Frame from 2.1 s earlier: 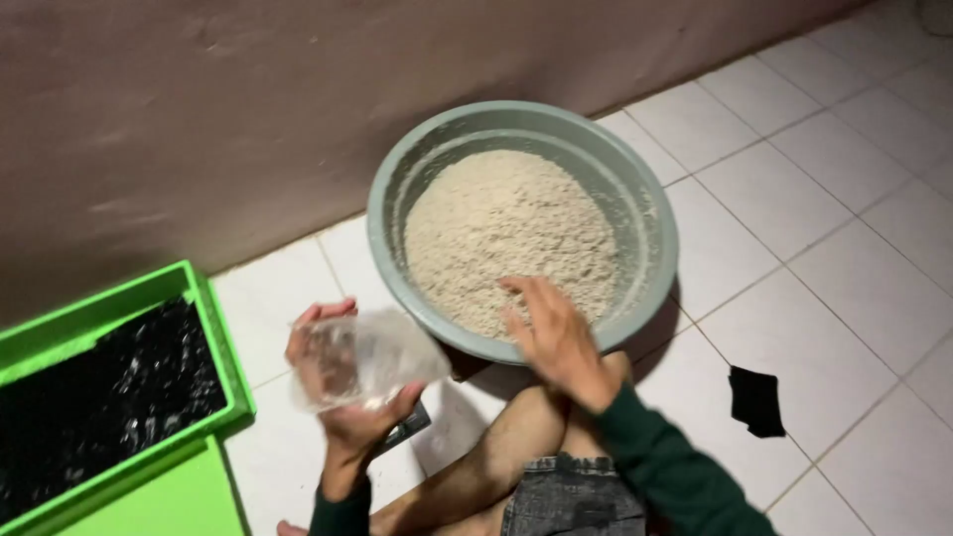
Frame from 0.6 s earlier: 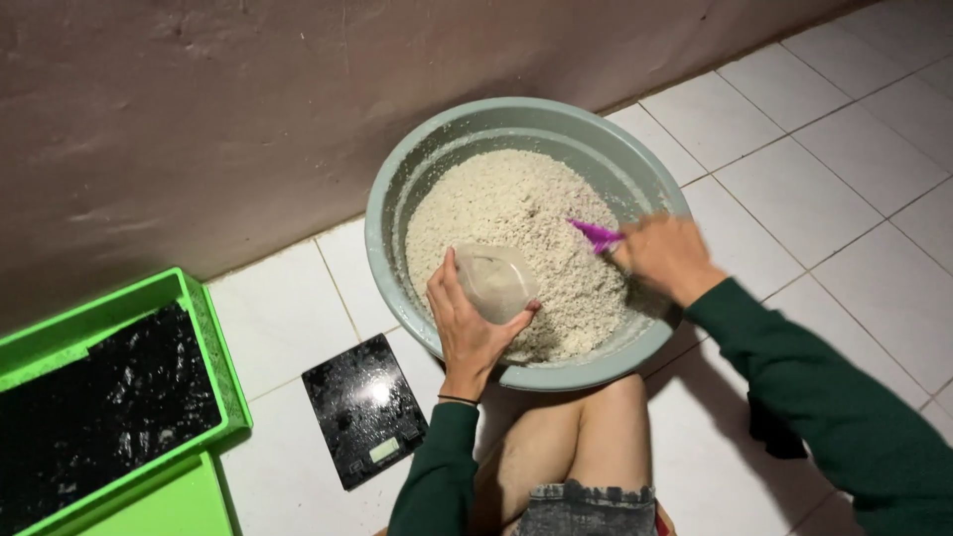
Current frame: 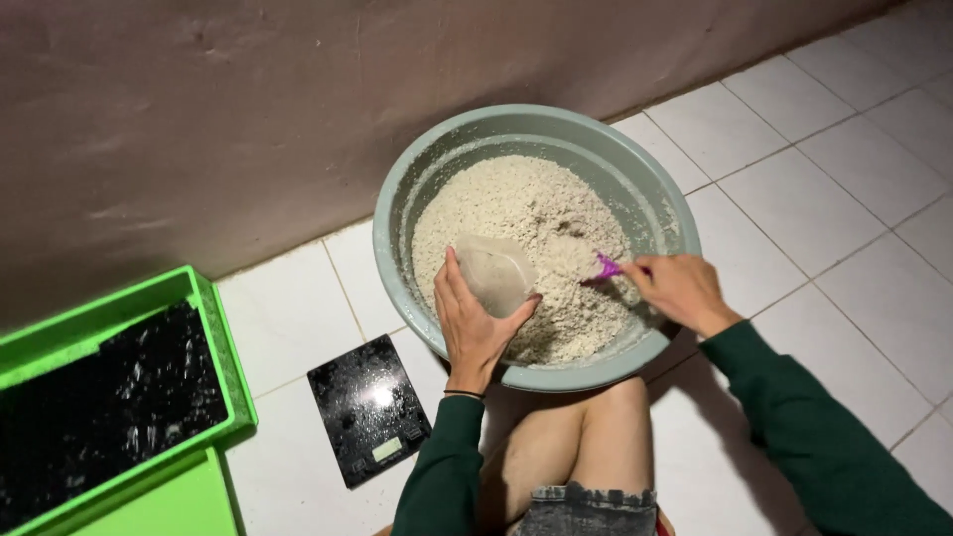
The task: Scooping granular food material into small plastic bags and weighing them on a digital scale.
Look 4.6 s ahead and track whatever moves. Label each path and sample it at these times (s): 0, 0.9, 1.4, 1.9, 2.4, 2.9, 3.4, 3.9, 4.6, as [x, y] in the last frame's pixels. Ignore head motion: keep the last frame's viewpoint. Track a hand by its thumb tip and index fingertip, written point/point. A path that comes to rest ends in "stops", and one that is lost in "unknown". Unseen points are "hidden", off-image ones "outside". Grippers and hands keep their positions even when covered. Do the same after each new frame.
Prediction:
purple plastic scoop: [612, 268] [578, 243] [567, 245] [570, 242] [620, 247] [612, 271] [593, 235] [574, 241] [560, 245]
left hand: [539, 301]/[447, 246] [532, 314]/[468, 251] [527, 311]/[468, 255] [528, 307]/[468, 254] [530, 310]/[467, 255] [532, 316]/[459, 251] [534, 310]/[462, 250] stops
right hand: [627, 271]/[644, 289] [599, 251]/[605, 259] [590, 256]/[601, 255] [599, 255]/[610, 250] [636, 255]/[651, 261] [628, 275]/[632, 286] [616, 244]/[616, 247] [594, 249]/[593, 247] [594, 253]/[598, 253]

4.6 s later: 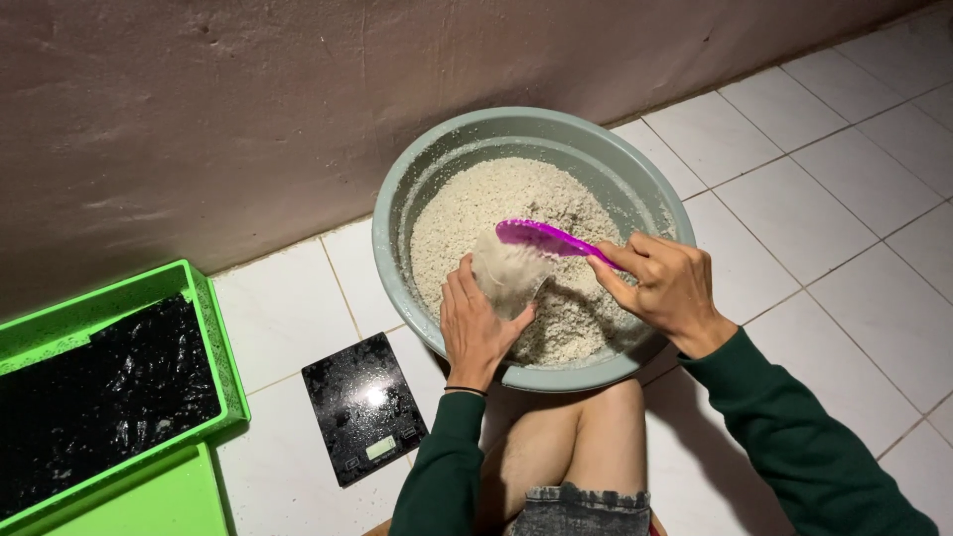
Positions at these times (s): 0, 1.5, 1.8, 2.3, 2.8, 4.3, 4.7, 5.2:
purple plastic scoop: [566, 244] [626, 240] [598, 238] [572, 250] [558, 250] [618, 257] [588, 238] [556, 249]
right hand: [600, 254]/[604, 254] [652, 247]/[661, 274] [630, 247]/[620, 251] [603, 257]/[589, 254] [590, 260]/[593, 259] [638, 266]/[637, 271] [616, 249]/[605, 241] [595, 263]/[589, 255]

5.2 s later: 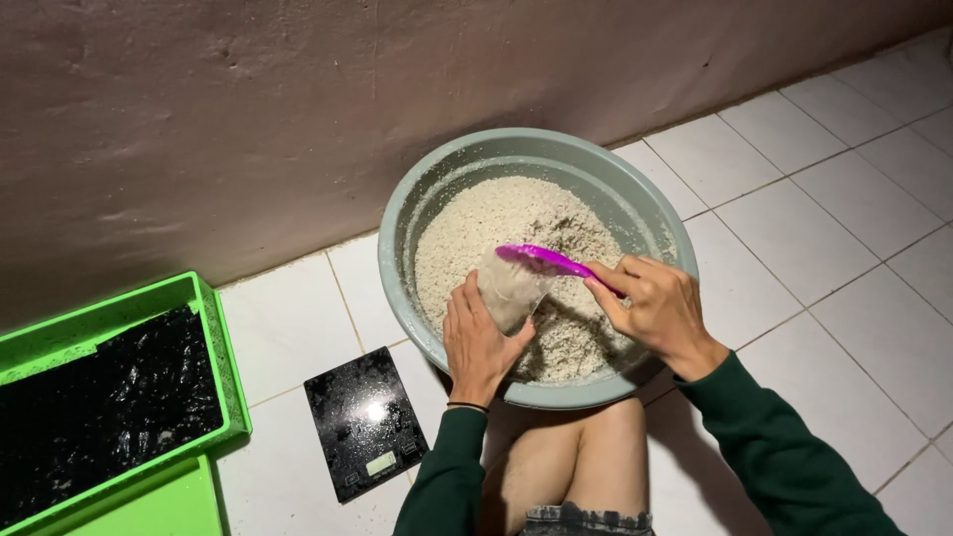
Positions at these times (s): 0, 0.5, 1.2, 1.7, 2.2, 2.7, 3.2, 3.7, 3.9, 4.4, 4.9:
small clear plastic bag: [511, 289] [510, 284] [508, 287] [513, 290] [509, 289] [505, 291] [504, 308] [501, 325] [503, 333] [504, 325] [374, 351]
purple plastic scoop: [558, 264] [635, 240] [603, 288] [578, 251] [563, 261] [578, 284] [593, 304] stops
left hand: [530, 324]/[477, 271] [529, 321]/[476, 269] [525, 323]/[474, 271] [526, 324]/[478, 274] [524, 323]/[475, 274] [524, 323]/[475, 275] [477, 286]/[479, 288] [473, 298]/[467, 302] [466, 304]/[461, 307] [469, 301]/[464, 303] [317, 338]/[316, 346]
right hand: [596, 278]/[590, 270] [647, 252]/[678, 261] [627, 296]/[637, 317] [604, 265]/[599, 263] [603, 278]/[596, 266] [592, 304]/[590, 292] [534, 312]/[539, 312] [538, 329]/[540, 326] [540, 337]/[543, 332] [546, 325]/[550, 323] [408, 339]/[422, 339]

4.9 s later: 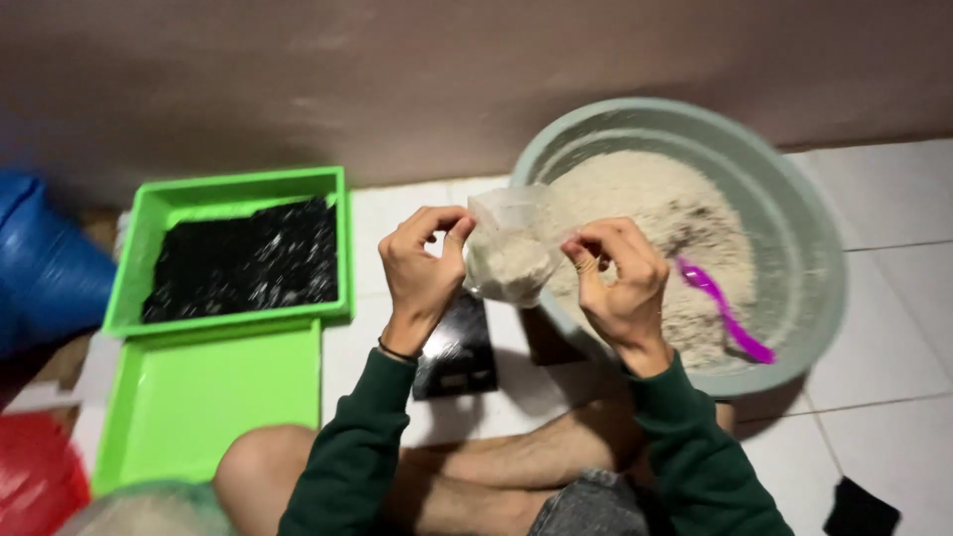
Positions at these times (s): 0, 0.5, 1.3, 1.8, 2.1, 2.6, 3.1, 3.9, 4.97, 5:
small clear plastic bag: [514, 249] [427, 292] [430, 293] [430, 293] [430, 293] [431, 294] [425, 293] [601, 258] [621, 244] [621, 245]
purple plastic scoop: [721, 305] [721, 305] [721, 305] [721, 305] [721, 305] [721, 305] [721, 305] [721, 305] [709, 279] [710, 280]
left hand: [474, 218]/[473, 223] [391, 294]/[395, 293] [379, 318]/[383, 291] [390, 336]/[388, 323] [390, 337]/[387, 322] [394, 323]/[385, 266] [393, 296]/[393, 289] [587, 232]/[578, 209] [636, 283]/[592, 204] [635, 283]/[592, 204]
right hand: [558, 240]/[569, 245] [453, 283]/[458, 286] [471, 308]/[473, 294] [473, 312]/[468, 302] [471, 314]/[468, 305] [467, 298]/[465, 291] [453, 289]/[452, 287] [636, 266]/[642, 265] [733, 319]/[744, 302] [735, 318]/[748, 299]

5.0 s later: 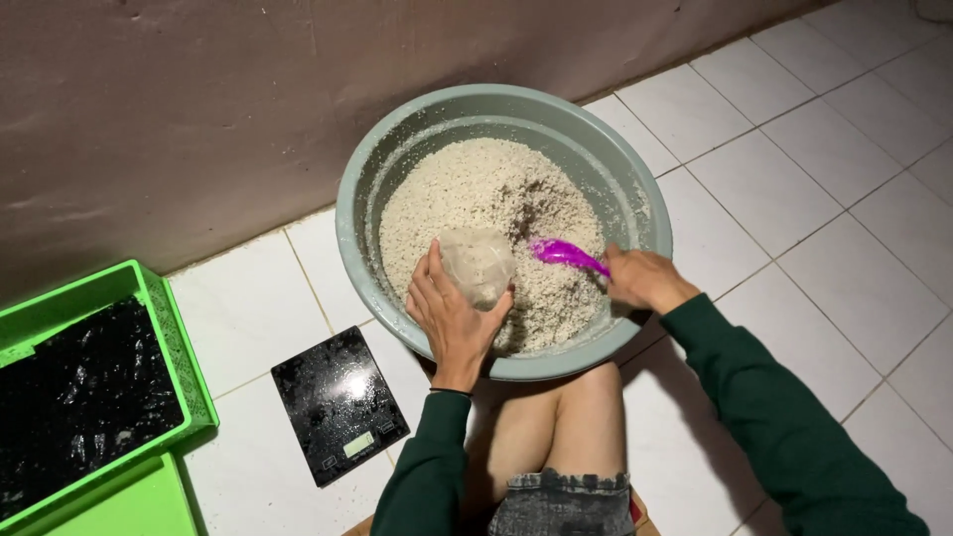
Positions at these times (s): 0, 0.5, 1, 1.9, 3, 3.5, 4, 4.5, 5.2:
purple plastic scoop: [579, 259] [570, 238] [584, 238] [537, 239] [585, 244] [557, 229] [555, 236] [551, 234] [593, 250]
left hand: [506, 297]/[434, 238] [512, 298]/[437, 242] [509, 298]/[441, 239] [514, 298]/[442, 241] [512, 299]/[441, 243] [512, 302]/[443, 245] [512, 302]/[445, 246] [511, 302]/[444, 246] [444, 257]/[443, 247]
right hand: [610, 290]/[615, 266] [584, 244]/[598, 248] [611, 247]/[617, 263] [564, 250]/[572, 245] [607, 251]/[618, 276] [582, 237]/[575, 245] [577, 249]/[574, 242] [576, 247]/[572, 241] [502, 295]/[505, 285]

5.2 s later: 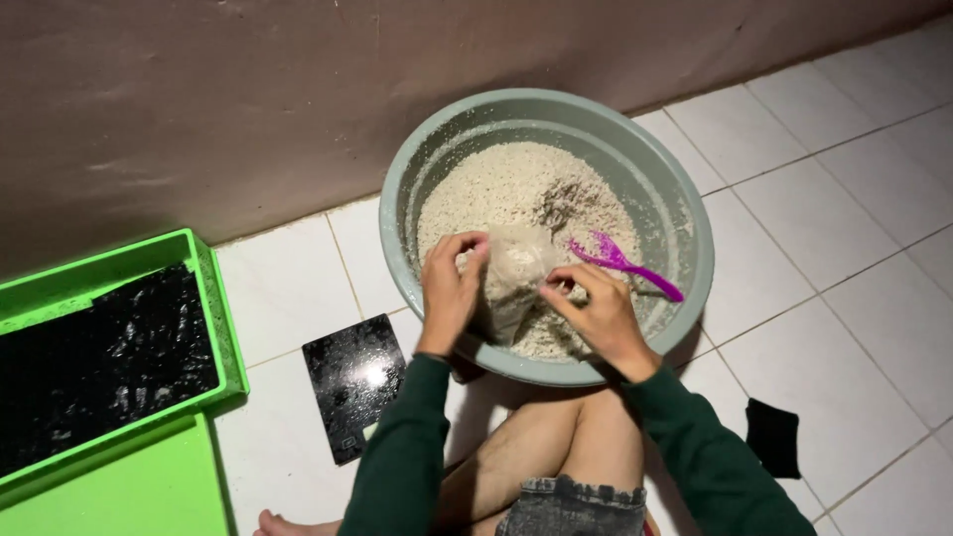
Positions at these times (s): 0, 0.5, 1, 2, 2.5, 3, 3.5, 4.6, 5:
small clear plastic bag: [514, 277] [493, 285] [501, 266] [310, 358] [329, 350] [335, 343] [348, 357] [347, 356] [361, 357]
left hand: [486, 250]/[486, 241] [455, 264]/[456, 264] [458, 242]/[456, 241] [286, 375]/[283, 375] [296, 368]/[295, 360] [291, 380]/[295, 345] [309, 384]/[305, 371] [310, 394]/[306, 355] [297, 419]/[293, 365]
right hand: [543, 292]/[546, 283] [538, 286]/[535, 284] [556, 254]/[559, 252] [345, 337]/[343, 338] [363, 338]/[360, 333] [379, 338]/[370, 332] [379, 356]/[372, 342] [385, 352]/[372, 337] [397, 344]/[388, 328]

